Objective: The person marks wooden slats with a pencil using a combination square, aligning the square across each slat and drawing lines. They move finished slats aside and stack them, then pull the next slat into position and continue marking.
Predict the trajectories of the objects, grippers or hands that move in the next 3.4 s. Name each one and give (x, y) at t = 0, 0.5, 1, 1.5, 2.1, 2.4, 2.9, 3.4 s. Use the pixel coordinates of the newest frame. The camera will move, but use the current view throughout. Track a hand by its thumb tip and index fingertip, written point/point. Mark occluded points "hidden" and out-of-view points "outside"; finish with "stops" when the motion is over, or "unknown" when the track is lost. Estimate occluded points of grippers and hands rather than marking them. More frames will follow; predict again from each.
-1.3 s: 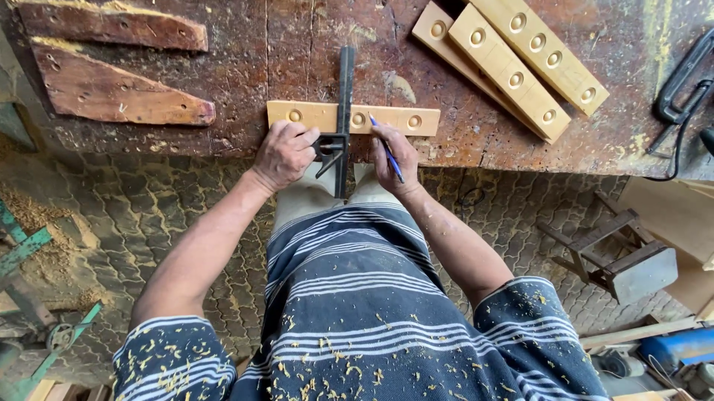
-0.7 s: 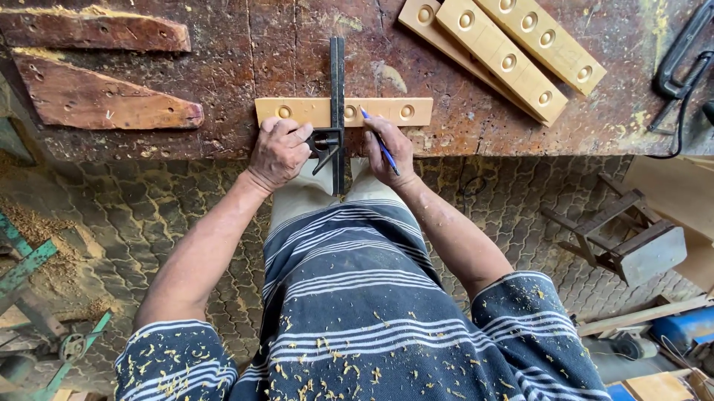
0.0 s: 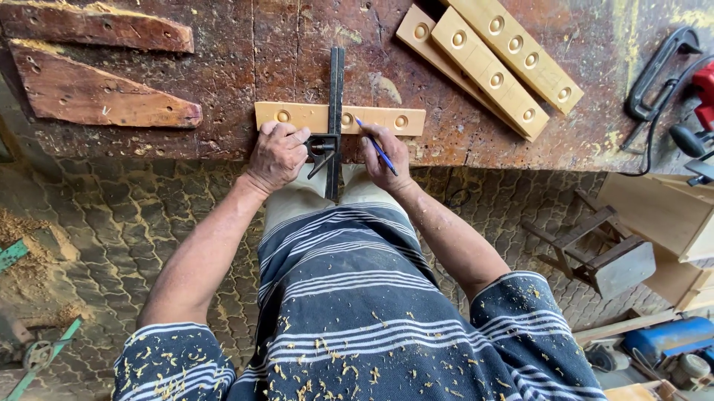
metal combination square: (331, 134) (329, 137) (313, 138) (295, 135) (297, 134) (294, 134) (294, 133) (272, 131)
blue pencil: (377, 147) (346, 128) (354, 129) (358, 139) (355, 141) (332, 143) (326, 143) (364, 123)
left hand: (307, 151)/(301, 154) (304, 158)/(300, 159) (289, 156)/(285, 164) (270, 154)/(264, 164) (270, 152)/(265, 160) (268, 153)/(264, 160) (268, 150)/(266, 159) (252, 156)/(248, 163)
right hand: (366, 138)/(364, 128) (329, 132)/(333, 130) (339, 120)/(337, 112) (349, 132)/(344, 122) (344, 132)/(338, 120) (320, 136)/(313, 123) (315, 138)/(310, 126) (353, 136)/(351, 114)

